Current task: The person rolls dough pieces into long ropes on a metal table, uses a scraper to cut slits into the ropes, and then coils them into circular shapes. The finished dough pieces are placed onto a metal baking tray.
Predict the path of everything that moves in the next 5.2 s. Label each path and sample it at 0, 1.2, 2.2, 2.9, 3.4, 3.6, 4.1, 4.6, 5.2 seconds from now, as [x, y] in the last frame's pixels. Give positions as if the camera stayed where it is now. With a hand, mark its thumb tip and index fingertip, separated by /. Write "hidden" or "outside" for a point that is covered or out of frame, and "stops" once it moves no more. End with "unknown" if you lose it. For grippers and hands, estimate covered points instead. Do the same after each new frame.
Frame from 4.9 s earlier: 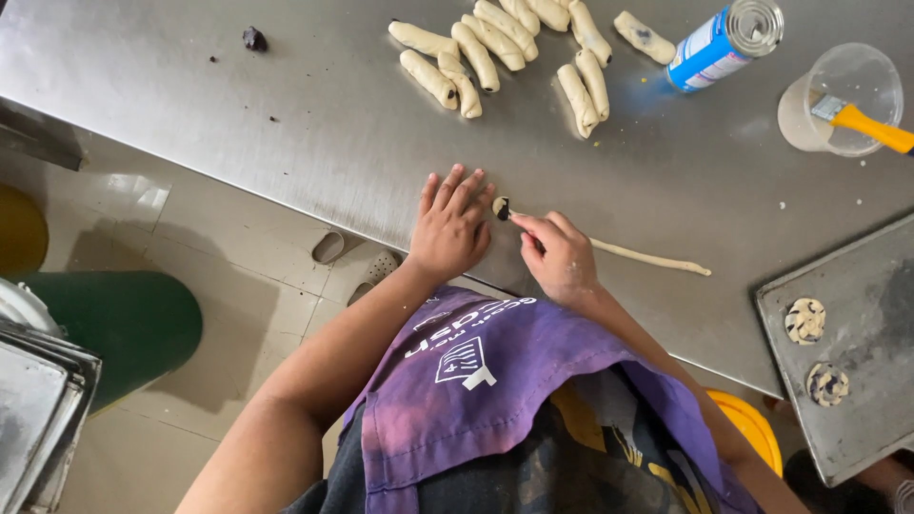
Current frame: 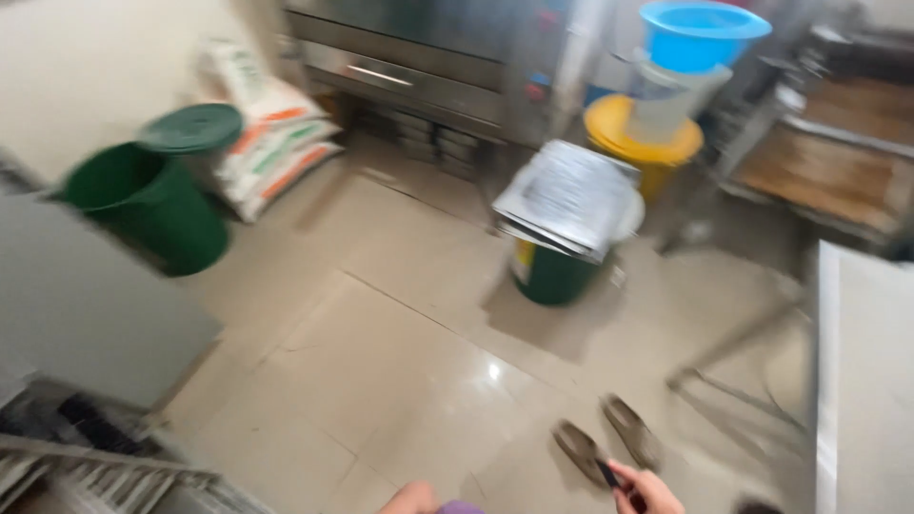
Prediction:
small metal scraper blade: [608, 475] outside outside outside outside outside outside outside outside
left hand: [449, 512]/[446, 513] outside outside outside outside outside outside outside outside
right hand: [620, 484]/[613, 461] outside outside outside outside outside outside outside outside

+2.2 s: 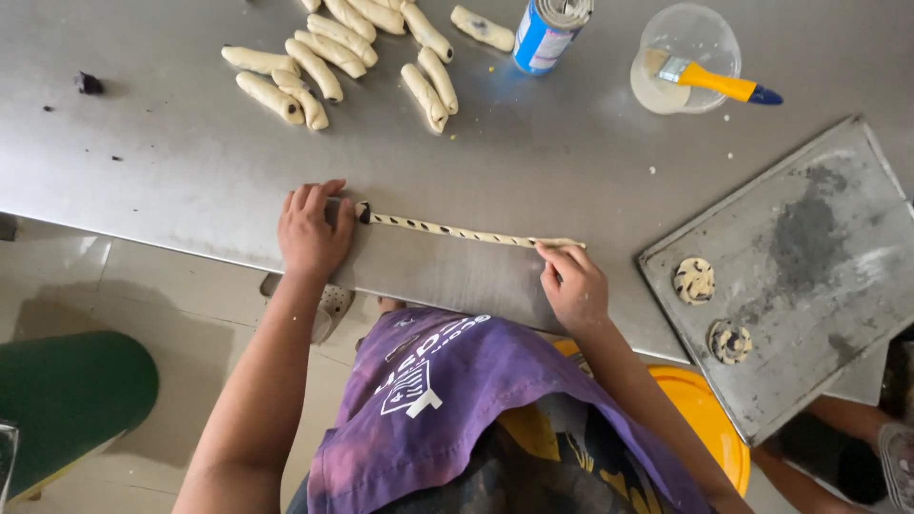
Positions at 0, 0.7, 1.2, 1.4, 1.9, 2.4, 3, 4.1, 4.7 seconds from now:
small metal scraper blade: [540, 247] [579, 249] [587, 252] [615, 250] [610, 218] [606, 188] stops
filled dough piece: [468, 234] [468, 234] [468, 234] [468, 234] [474, 234] [440, 228] [491, 233] [611, 233] [627, 249]
left hand: [347, 204]/[340, 184] [346, 202]/[341, 183] [344, 203]/[338, 182] [344, 203]/[338, 183] [372, 243]/[367, 210] [311, 229]/[299, 214] [451, 192]/[455, 194] [604, 240]/[610, 224] [638, 258]/[665, 215]
right hand: [550, 264]/[539, 248] [586, 264]/[576, 251] [591, 265]/[584, 251] [615, 263]/[619, 243] [579, 172]/[579, 149] [357, 219]/[341, 214] [466, 189]/[460, 166] [631, 244]/[643, 224] [643, 268]/[652, 234]

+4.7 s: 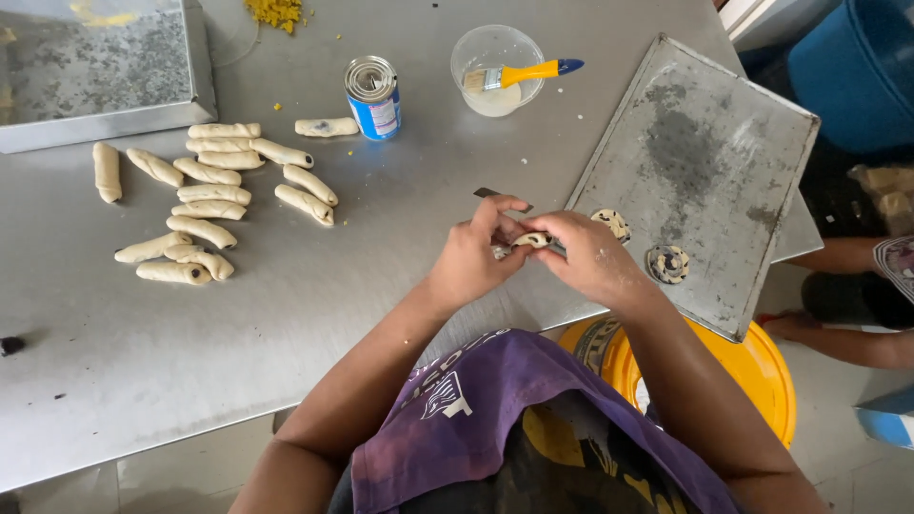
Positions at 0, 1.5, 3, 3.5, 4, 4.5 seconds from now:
filled dough piece: [531, 240] [621, 206] [734, 220] [760, 263] [707, 295] [738, 294]
left hand: [525, 250]/[522, 206] [612, 196]/[616, 181] [713, 223]/[731, 195] [751, 261]/[763, 249] [719, 281]/[713, 272] [751, 346]/[747, 295]
right hand: [536, 254]/[527, 224] [632, 219]/[652, 174] [735, 235]/[751, 195] [770, 263]/[787, 252] [729, 294]/[737, 298] [741, 311]/[743, 304]

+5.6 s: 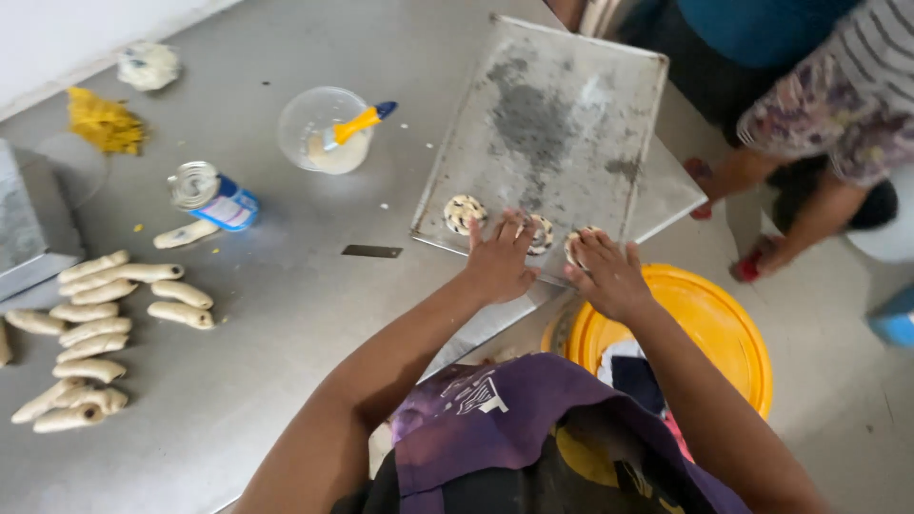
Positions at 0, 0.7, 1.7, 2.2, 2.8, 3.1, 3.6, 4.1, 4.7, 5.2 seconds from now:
filled dough piece: [180, 314] [180, 314] [250, 305] [291, 358] [261, 328] [302, 381] [300, 370] [272, 348] [269, 349] [274, 323]
left hand: [540, 271]/[533, 223] [302, 277]/[312, 247] [272, 250]/[232, 223] [279, 378]/[274, 357] [229, 304]/[184, 285] [320, 424]/[277, 390] [300, 415]/[262, 378] [235, 353]/[209, 327] [240, 352]/[225, 321] [241, 288]/[198, 277]
right hand: [566, 269]/[573, 241] [552, 283]/[561, 256] [405, 317]/[408, 295] [316, 362]/[294, 342] [241, 304]/[258, 247] [330, 432]/[315, 365] [343, 406]/[320, 342] [299, 343]/[282, 292] [298, 353]/[275, 305] [267, 305]/[263, 255]

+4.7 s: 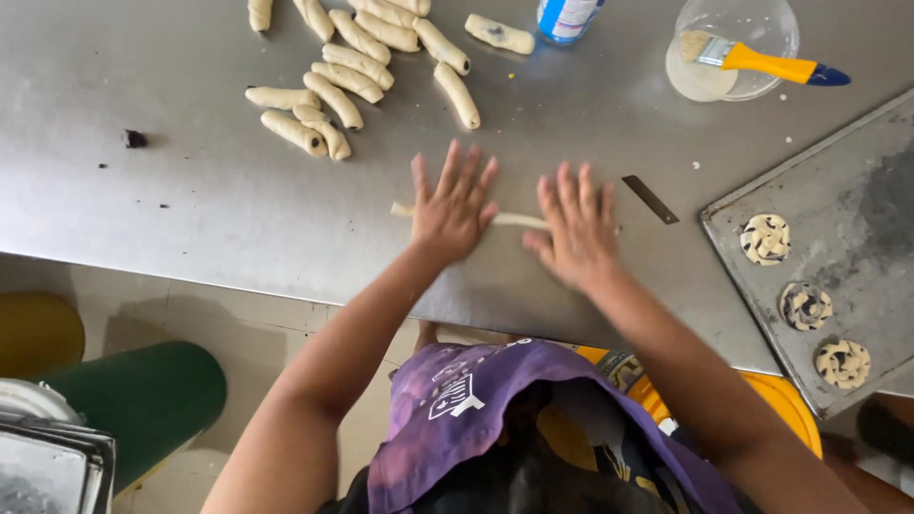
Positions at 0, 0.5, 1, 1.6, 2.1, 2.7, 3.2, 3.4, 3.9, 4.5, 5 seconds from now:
small metal scraper blade: [650, 198] [650, 198] [650, 198] [650, 198] [650, 198] [650, 198] [650, 198] [650, 198] [650, 198] [642, 206] [541, 263]
filled dough piece: [511, 218] [529, 197] [520, 207] [509, 201] [496, 234] [490, 234] [480, 251] [481, 211] [486, 260] stops
left hand: [500, 206]/[497, 161] [539, 145]/[506, 99] [534, 163]/[494, 119] [508, 154]/[480, 109] [502, 248]/[499, 200] [462, 231]/[448, 180] [424, 249]/[420, 199] [424, 184]/[414, 131] [357, 200]/[340, 162] [378, 217]/[380, 198] [399, 246]/[395, 240]
right hand: [525, 240]/[542, 181] [538, 176]/[569, 125] [526, 184]/[562, 135] [525, 196]/[555, 144] [490, 264]/[511, 207] [527, 269]/[549, 211] [540, 289]/[561, 223] [547, 218]/[576, 156] [644, 190]/[657, 164] [639, 212]/[654, 220] [537, 274]/[547, 270]

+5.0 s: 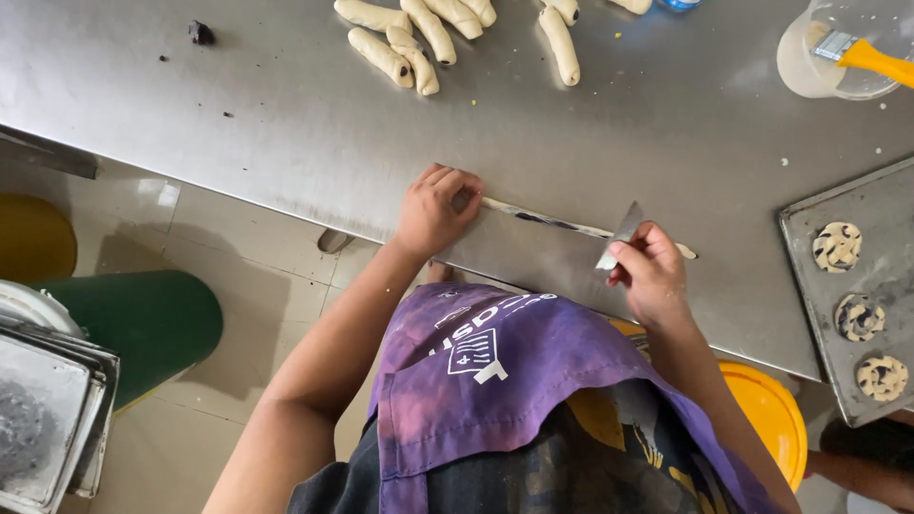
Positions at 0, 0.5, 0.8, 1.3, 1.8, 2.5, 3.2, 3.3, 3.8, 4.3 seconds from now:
small metal scraper blade: [620, 236] [533, 229] [489, 212] [454, 201] [493, 212] [551, 228] [625, 249] [642, 254] [695, 266] [731, 277]
left hand: [479, 197]/[477, 190] [468, 204]/[470, 198] [462, 207]/[471, 187] [453, 208]/[454, 170] [452, 211]/[455, 169] [454, 209]/[458, 168] [459, 207]/[465, 168] [462, 207]/[466, 168] [466, 206]/[470, 170] [464, 210]/[472, 173]
right hand: [613, 246]/[624, 243] [542, 245]/[551, 235] [513, 236]/[511, 206] [494, 226]/[478, 211] [529, 239]/[513, 225] [570, 250]/[556, 235] [625, 263]/[614, 247] [637, 266]/[625, 248] [677, 272]/[669, 255] [704, 281]/[701, 267]

